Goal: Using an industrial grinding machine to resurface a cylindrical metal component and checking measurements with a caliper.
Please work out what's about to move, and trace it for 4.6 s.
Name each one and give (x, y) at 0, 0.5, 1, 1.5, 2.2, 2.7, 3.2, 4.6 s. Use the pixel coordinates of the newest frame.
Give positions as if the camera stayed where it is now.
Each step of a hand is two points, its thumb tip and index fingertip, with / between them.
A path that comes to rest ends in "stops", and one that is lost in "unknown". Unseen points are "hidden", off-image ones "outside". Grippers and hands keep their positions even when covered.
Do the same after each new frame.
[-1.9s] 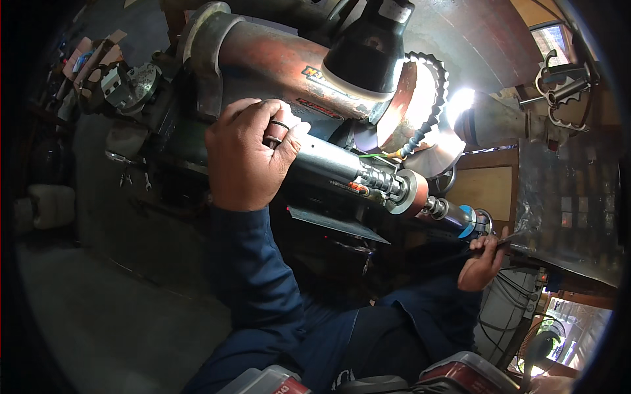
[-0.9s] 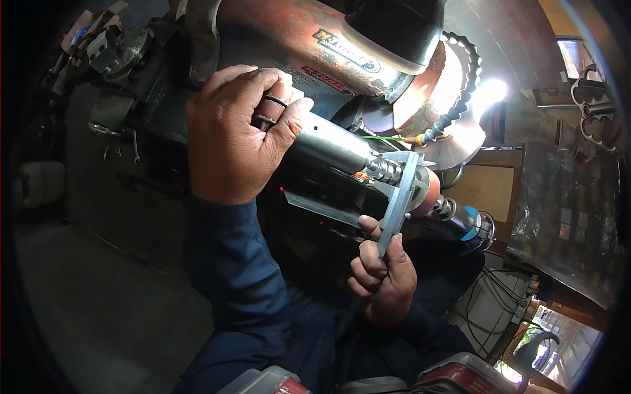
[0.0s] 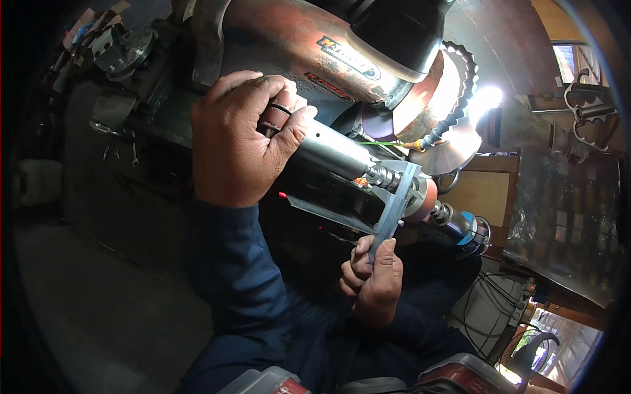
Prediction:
steel vernier caliper: (390, 217) (394, 219) (393, 219) (393, 219) (393, 218) (393, 219) (394, 219) (473, 251)
left hand: (306, 108)/(289, 92) (306, 111)/(288, 93) (306, 113)/(286, 90) (305, 113)/(285, 91) (308, 113)/(290, 95) (308, 113)/(286, 92) (307, 115)/(287, 93) (287, 118)/(270, 94)
right hand: (398, 235)/(361, 249) (403, 238)/(369, 252) (399, 238)/(365, 253) (398, 240)/(365, 255) (400, 240)/(364, 255) (401, 238)/(365, 256) (400, 239)/(364, 255) (460, 275)/(432, 266)

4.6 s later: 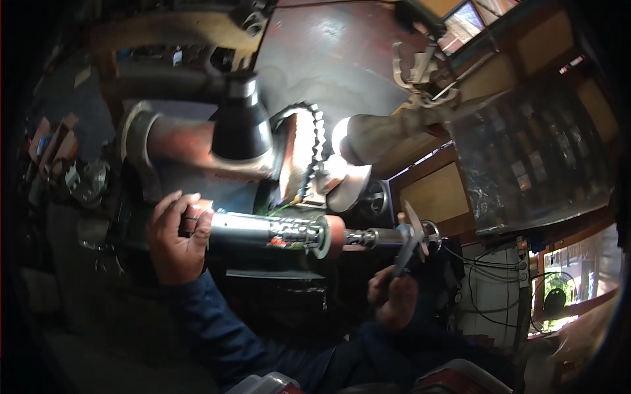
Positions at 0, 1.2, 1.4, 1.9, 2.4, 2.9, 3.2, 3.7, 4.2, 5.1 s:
chrome spindle handwheel: (431, 236) (431, 236) (431, 236) (431, 236) (431, 236) (431, 236) (431, 236) (431, 236) (429, 223) (425, 224)
small feed handwheel with crank: hidden hidden (297, 288) (301, 285) (299, 283) (298, 284) (301, 281) (314, 285) stops
camshaft in rocking spindle holder: (329, 236) (229, 212) (277, 220) (298, 212) (296, 213) (298, 214) (301, 215) (329, 209) (328, 212) (327, 202)
left hand: (203, 212)/(189, 199) (154, 177)/(158, 161) (190, 170)/(184, 158) (198, 162)/(190, 160) (194, 164)/(185, 159) (193, 166)/(185, 163) (197, 166)/(190, 164) (213, 159)/(201, 161) (212, 169)/(198, 154) (213, 175)/(203, 159)
right hand: (399, 278)/(375, 281) (441, 308)/(443, 303) (449, 302)/(454, 298) (320, 292)/(310, 275) (304, 294)/(287, 274) (296, 294)/(288, 282) (301, 290)/(293, 279) (451, 218)/(456, 208) (437, 218)/(436, 208) (430, 212)/(427, 209)

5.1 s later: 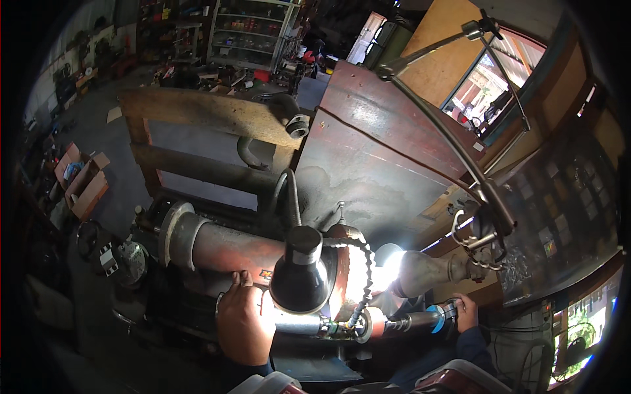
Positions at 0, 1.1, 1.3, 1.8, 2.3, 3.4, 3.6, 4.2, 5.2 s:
camshaft in rocking spindle holder: (371, 324) (346, 313) (342, 313) (327, 315) (323, 316) (322, 318) (322, 318) (324, 320) (317, 320)
left hand: (262, 295)/(251, 279) (238, 289)/(230, 284) (240, 292)/(231, 284) (227, 291)/(217, 285) stops
right hand: (458, 300)/(456, 296) (455, 317)/(461, 303) (454, 319)/(461, 304) (451, 295)/(447, 292) (455, 317)/(462, 305) (452, 319)/(460, 309) (456, 320)/(464, 308) (451, 295)/(446, 292) (453, 320)/(462, 309)

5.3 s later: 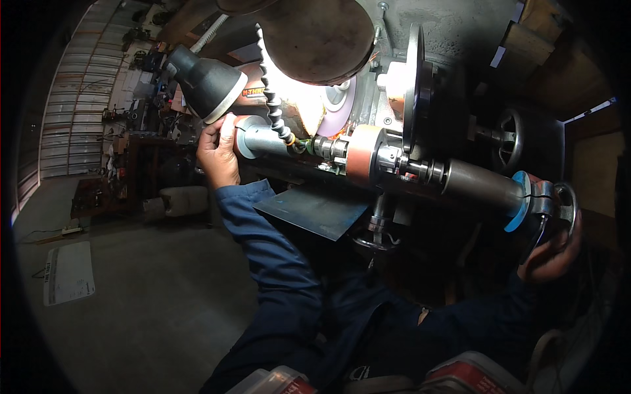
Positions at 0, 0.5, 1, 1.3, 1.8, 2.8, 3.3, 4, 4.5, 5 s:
chrome spindle handwheel: (563, 217) (567, 217) (564, 208) (564, 214) (566, 213) (581, 205) (575, 212) (588, 219) (582, 216) (579, 217)
camshaft in rocking spindle holder: (365, 156) (369, 157) (370, 159) (375, 157) (387, 156) (357, 156) (354, 163) (307, 171) (313, 173) (325, 171)
left hand: (229, 122)/(226, 120) (230, 123)/(227, 122) (228, 126)/(223, 124) (232, 122)/(227, 121) (236, 124)/(231, 122) (246, 117)/(237, 114) (248, 120)/(237, 117) stops
right hand: (564, 234)/(579, 213) (575, 205)/(575, 184) (572, 188)/(567, 175) (575, 219)/(575, 197) (578, 193)/(572, 182) (568, 178)/(562, 181) (584, 193)/(579, 182) (577, 192)/(575, 194) (577, 184)/(571, 180) (591, 198)/(590, 180)

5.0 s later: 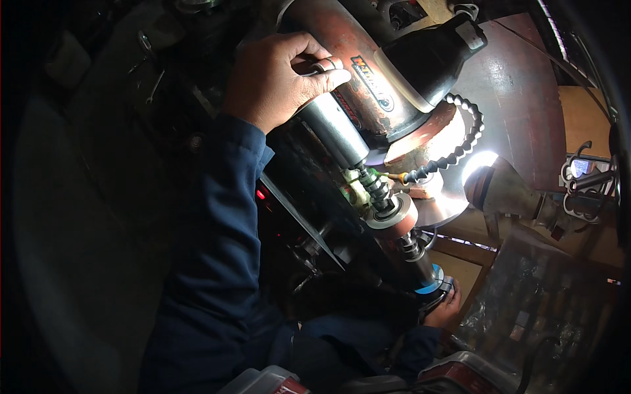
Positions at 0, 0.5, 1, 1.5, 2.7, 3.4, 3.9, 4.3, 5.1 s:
camshaft in rocking spindle holder: (393, 216) (391, 212) (391, 214) (397, 215) (391, 213) (390, 214) (397, 214) (393, 213) (369, 203)
left hand: (340, 79)/(326, 58) (344, 73)/(327, 60) (347, 73)/(329, 62) (345, 76)/(333, 60) (348, 73)/(329, 63) (333, 73)/(327, 60) (338, 73)/(326, 60) (327, 67)/(322, 57) (312, 63)/(306, 51)
right hand: (455, 290)/(455, 281) (444, 275)/(438, 273) (438, 277)/(433, 277) (438, 307)/(452, 304) (434, 280)/(431, 276) (438, 280)/(436, 278) (452, 286)/(449, 279) (437, 307)/(447, 299) (436, 306)/(449, 302)

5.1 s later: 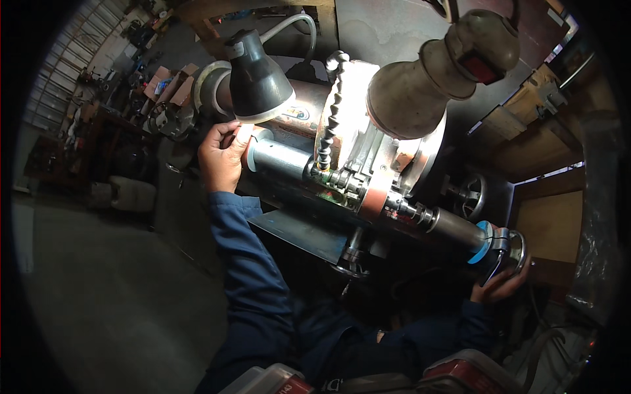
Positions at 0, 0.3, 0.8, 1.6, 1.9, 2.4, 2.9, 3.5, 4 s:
steel vernier caliper: hidden hidden hidden hidden hidden hidden hidden (530, 366) (551, 314)
chrome spindle handwheel: (515, 254) (518, 245) (514, 254) (505, 274) stops
camshaft in rocking spindle holder: (377, 193) (365, 194) (357, 189) (362, 187) (294, 147) (272, 144) (272, 141) (318, 160) (360, 211)
left hand: (248, 129)/(242, 124) (242, 131)/(235, 129) (239, 128)/(233, 128) (246, 128)/(240, 124) (219, 115)/(224, 110) (203, 123)/(208, 113) (212, 106)/(222, 94) (220, 131)/(228, 119) (232, 151)/(234, 136)
right hand: (513, 271)/(532, 259) (528, 222)/(529, 214) (508, 269)/(522, 254) (502, 216)/(504, 222) (490, 206)/(491, 209) (505, 333)/(510, 332) (484, 357)/(482, 358) (538, 365)/(542, 359) (547, 326)/(554, 307)

